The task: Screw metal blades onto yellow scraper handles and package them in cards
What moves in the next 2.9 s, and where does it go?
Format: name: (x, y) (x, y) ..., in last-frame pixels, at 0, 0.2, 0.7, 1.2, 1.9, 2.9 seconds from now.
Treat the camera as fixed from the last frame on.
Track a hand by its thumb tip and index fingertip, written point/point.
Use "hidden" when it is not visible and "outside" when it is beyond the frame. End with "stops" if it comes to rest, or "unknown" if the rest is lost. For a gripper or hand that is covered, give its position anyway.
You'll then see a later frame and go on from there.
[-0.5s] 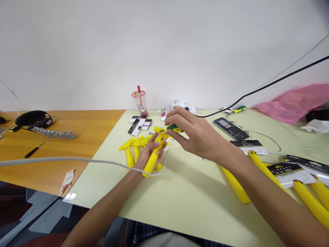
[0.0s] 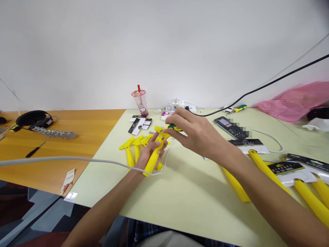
green and yellow screwdriver: (172, 127) (173, 125) (174, 126) (175, 123) (176, 122) (180, 121)
left hand: (161, 142)/(158, 131) (160, 142)/(157, 130) (160, 142)/(157, 129) (160, 142)/(157, 130) (161, 142)/(158, 129) (159, 138)/(152, 127)
right hand: (169, 128)/(166, 125) (171, 130)/(163, 122) (170, 128)/(166, 126) (169, 128)/(168, 123) (168, 128)/(171, 122) (165, 116)/(177, 132)

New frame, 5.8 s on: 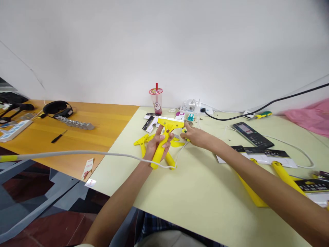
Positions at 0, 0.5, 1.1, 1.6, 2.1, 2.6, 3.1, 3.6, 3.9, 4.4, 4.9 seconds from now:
green and yellow screwdriver: (186, 135) (187, 133) (185, 135) (203, 126) (202, 130) (206, 131) (211, 126) (227, 130) (224, 130) (211, 122) (210, 127)
yellow scraper: (162, 143) (162, 143) (162, 143) (165, 144) (170, 147) (175, 151) (173, 149) (182, 159) (182, 159) (179, 156) (178, 156)
left hand: (166, 136)/(165, 121) (164, 136)/(163, 120) (165, 136)/(164, 121) (168, 137)/(166, 123) (175, 142)/(173, 132) (183, 148)/(179, 145) (178, 140)/(175, 135) (190, 152)/(186, 148) (190, 151)/(186, 148) (187, 148)/(181, 143) (186, 147)/(179, 142)
right hand: (190, 136)/(184, 140) (182, 132)/(182, 132) (186, 141)/(185, 139) (191, 125)/(189, 125) (187, 133)/(189, 134) (188, 139)/(195, 138) (192, 128)/(198, 128) (232, 106)/(224, 128) (228, 109)/(221, 129) (208, 123)/(204, 109) (206, 130)/(197, 118)

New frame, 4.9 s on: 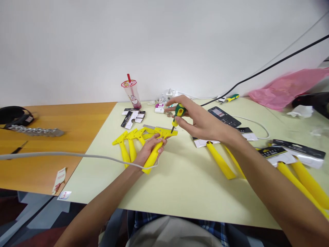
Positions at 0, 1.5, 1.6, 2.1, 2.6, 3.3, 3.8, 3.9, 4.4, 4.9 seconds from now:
green and yellow screwdriver: (178, 115) (179, 116) (178, 116) (179, 117) (178, 115) (180, 116) (181, 115) (186, 113) (170, 132) (188, 111)
yellow scraper: (157, 148) (155, 147) (155, 147) (155, 146) (155, 147) (154, 144) (151, 142) (151, 141) (153, 119) (181, 98)
left hand: (163, 139)/(157, 134) (161, 137)/(155, 133) (161, 137)/(155, 133) (161, 136)/(155, 133) (162, 137)/(156, 133) (159, 135)/(153, 130) (158, 131)/(151, 127) (158, 130)/(150, 128) (158, 108)/(152, 99) (136, 124)/(127, 119)
right hand: (174, 119)/(165, 108) (172, 121)/(172, 116) (172, 122)/(168, 114) (171, 121)/(171, 115) (172, 124)/(168, 113) (168, 129)/(177, 114) (167, 123)/(170, 113) (171, 119)/(178, 111) (149, 139)/(157, 137) (171, 112)/(172, 103)

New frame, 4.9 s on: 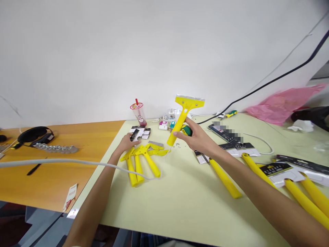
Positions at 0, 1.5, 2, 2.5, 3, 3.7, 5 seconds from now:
green and yellow screwdriver: (188, 131) (194, 131) (191, 133) (192, 133) (199, 126) (193, 130) (174, 135)
yellow scraper: (180, 120) (182, 127) (179, 126) (167, 122) (169, 135) (176, 154) (204, 171)
black and white packaging card: (135, 135) (178, 139) (169, 136) (167, 131) (171, 123) (172, 136) (199, 155)
yellow scraper: (130, 167) (130, 167) (130, 167) (130, 167) (130, 167) (130, 167) (128, 132)
left hand: (143, 140)/(134, 135) (161, 141)/(176, 134) (168, 138)/(169, 144) (160, 136)/(163, 138) (167, 143)/(169, 146) (185, 173)/(184, 150) (134, 135)/(125, 120)
right hand: (173, 132)/(174, 123) (176, 133)/(181, 134) (172, 128)/(177, 132) (173, 138)/(178, 136) (182, 119)/(186, 126) (176, 131)/(180, 128) (171, 136)/(171, 138)

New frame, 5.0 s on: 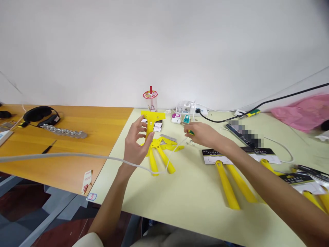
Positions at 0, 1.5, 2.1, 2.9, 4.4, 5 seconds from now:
green and yellow screwdriver: (191, 132) (200, 126) (203, 130) (186, 131) (238, 114) (224, 118)
yellow scraper: (150, 130) (156, 145) (181, 155) (165, 151) (191, 133) (186, 129)
yellow clamp plate: hidden (180, 132) (194, 139) (173, 139) (206, 126) (200, 122)
metal scraper blade: hidden hidden hidden hidden (209, 110) (199, 111)
left hand: (155, 134)/(145, 115) (160, 136)/(158, 132) (195, 147)/(193, 150) (175, 140)/(175, 145) (210, 130)/(203, 134) (203, 124)/(201, 128)
right hand: (187, 133)/(187, 134) (184, 130)/(185, 131) (188, 133)/(192, 134) (171, 127)/(175, 132) (216, 109)/(211, 114) (205, 115)/(202, 120)

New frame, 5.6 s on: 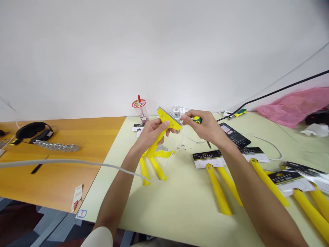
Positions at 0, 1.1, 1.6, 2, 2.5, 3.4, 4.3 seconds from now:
green and yellow screwdriver: (197, 121) (179, 142) (190, 131) (176, 143) (177, 141) (177, 144) (175, 145)
yellow scraper: (159, 134) (151, 133) (159, 135) (156, 134) (154, 135) (153, 137) (151, 137)
yellow clamp plate: (169, 120) (160, 115) (167, 120) (164, 119) stops
metal scraper blade: (170, 115) (160, 111) (168, 117) (165, 115) stops
left hand: (171, 121)/(172, 127) (163, 116)/(164, 121) (170, 121)/(170, 127) (168, 121)/(169, 123) stops
right hand: (181, 116)/(183, 123) (179, 144)/(177, 145) (182, 132)/(182, 133) (178, 146)/(175, 147) (178, 146)/(177, 147) (177, 149)/(176, 147) (179, 151)/(178, 151)

